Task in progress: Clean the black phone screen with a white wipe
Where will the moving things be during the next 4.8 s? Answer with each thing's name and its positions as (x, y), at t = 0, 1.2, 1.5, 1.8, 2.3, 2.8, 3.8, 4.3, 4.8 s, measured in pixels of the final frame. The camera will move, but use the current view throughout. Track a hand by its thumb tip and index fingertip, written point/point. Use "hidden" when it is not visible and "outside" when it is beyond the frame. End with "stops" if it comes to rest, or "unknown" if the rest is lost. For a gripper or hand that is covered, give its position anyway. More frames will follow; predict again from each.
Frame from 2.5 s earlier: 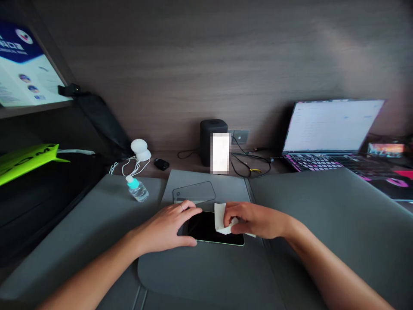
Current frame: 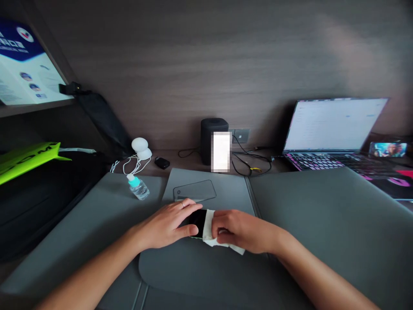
white wipe: (214, 231) (237, 193) (255, 196) (255, 196) (255, 196) (255, 196) (255, 196) (255, 196) (239, 190)
clear glass screen protector: (195, 191) (197, 193) (206, 195) (210, 210) (211, 219) (209, 222) (209, 222) (209, 222) (202, 226)
left hand: (198, 230)/(204, 206) (183, 202)/(189, 185) (187, 201)/(196, 189) (196, 210)/(207, 210) (198, 236)/(203, 197) (193, 236)/(204, 207) (191, 238)/(204, 209) (192, 237)/(204, 210) (192, 237)/(202, 215)
right hand: (220, 237)/(217, 243) (229, 194)/(225, 187) (223, 196)/(224, 171) (217, 217)/(209, 195) (218, 232)/(212, 199) (219, 243)/(214, 212) (218, 247)/(215, 213) (218, 248)/(214, 213) (239, 200)/(238, 193)

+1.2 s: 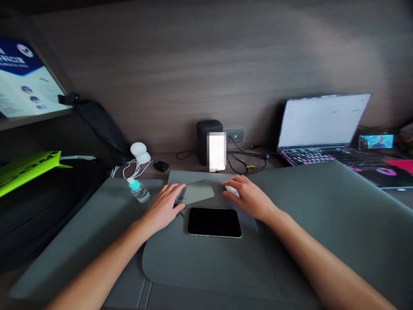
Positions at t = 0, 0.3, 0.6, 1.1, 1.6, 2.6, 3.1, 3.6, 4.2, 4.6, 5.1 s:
white wipe: (232, 189) (247, 190) (247, 190) (247, 190) (247, 190) (247, 190) (247, 190) (235, 187) (233, 188) (215, 209) (212, 212)
clear glass screen protector: (196, 192) (203, 193) (207, 206) (208, 215) (207, 217) (206, 217) (206, 216) (198, 220) stops
left hand: (182, 201)/(187, 185) (186, 200)/(194, 188) (194, 208)/(204, 207) (197, 232)/(201, 195) (193, 233)/(203, 205) (191, 235)/(202, 206) (192, 233)/(202, 207) (192, 233)/(201, 213) stops
right hand: (225, 192)/(222, 185) (219, 193)/(220, 170) (214, 212)/(206, 193) (216, 226)/(210, 197) (218, 238)/(212, 209) (217, 241)/(213, 211) (216, 242)/(212, 210) (236, 196)/(235, 190) (239, 193)/(237, 195) (227, 219)/(224, 222) (225, 221)/(220, 223)

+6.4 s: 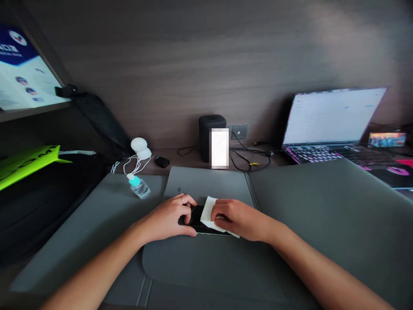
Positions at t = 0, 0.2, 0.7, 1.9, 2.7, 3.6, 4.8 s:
white wipe: (209, 214) (217, 213) (211, 214) (213, 217) stops
left hand: (194, 234)/(185, 226) (194, 233)/(185, 226) (194, 232)/(186, 226) (194, 232)/(186, 227) (194, 232)/(186, 226) (196, 233)/(200, 214) (196, 232)/(196, 218)
right hand: (219, 219)/(216, 224) (223, 218)/(220, 223) (219, 218)/(217, 222) (229, 238)/(215, 225) (231, 235)/(219, 224) (228, 236)/(218, 226) (219, 222)/(218, 226)

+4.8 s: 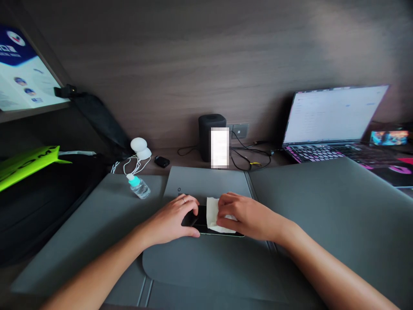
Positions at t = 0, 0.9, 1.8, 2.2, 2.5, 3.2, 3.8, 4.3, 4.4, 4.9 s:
white wipe: (216, 216) (214, 216) (211, 216) (204, 215) (203, 213) (202, 218) (205, 220) (204, 221) stops
left hand: (196, 233)/(196, 218) (197, 233)/(197, 219) (197, 233)/(198, 219) (197, 233)/(199, 218) (197, 233)/(204, 205) (198, 234)/(207, 206) stops
right hand: (220, 222)/(218, 226) (220, 223)/(219, 225) (221, 223)/(216, 225) (215, 222)/(211, 226) (214, 228)/(206, 225) (214, 233)/(203, 228) (209, 251)/(200, 227) (210, 252)/(195, 226) (210, 245)/(195, 224) (209, 259)/(194, 225)

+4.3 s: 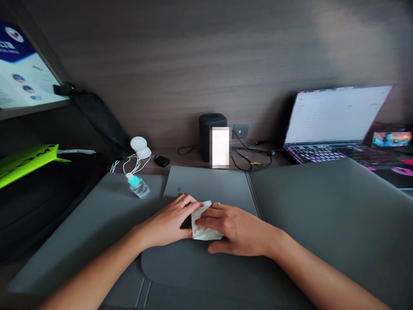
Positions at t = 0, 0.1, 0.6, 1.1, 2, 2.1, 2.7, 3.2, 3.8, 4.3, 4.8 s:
white wipe: (203, 222) (203, 222) (201, 223) (202, 222) (206, 215) (208, 219) (208, 225) (210, 222) (220, 224) (218, 219) (221, 217)
right hand: (210, 253)/(195, 226) (210, 246)/(194, 225) (209, 261)/(193, 225) (208, 260)/(194, 226) (208, 254)/(196, 225) (208, 254)/(197, 225) (208, 253)/(200, 225) (208, 253)/(201, 219) (223, 228)/(219, 232) (222, 218)/(221, 223) (222, 215)/(220, 221)

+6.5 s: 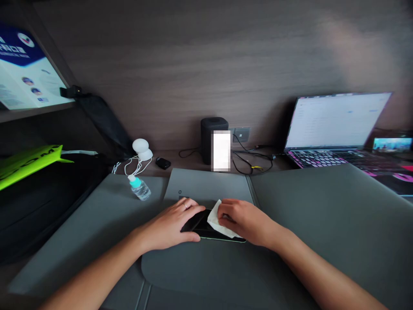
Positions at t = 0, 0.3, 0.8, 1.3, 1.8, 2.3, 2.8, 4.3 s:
white wipe: (217, 221) (219, 223) (217, 223) (201, 229) (201, 224) (203, 216) (208, 219) (220, 233)
right hand: (222, 218)/(225, 223) (224, 220)/(225, 224) (220, 219)/(221, 224) (209, 244)/(196, 228) (205, 239)/(206, 235) (211, 236)/(205, 226) (210, 230)/(214, 230) (213, 229)/(220, 234)

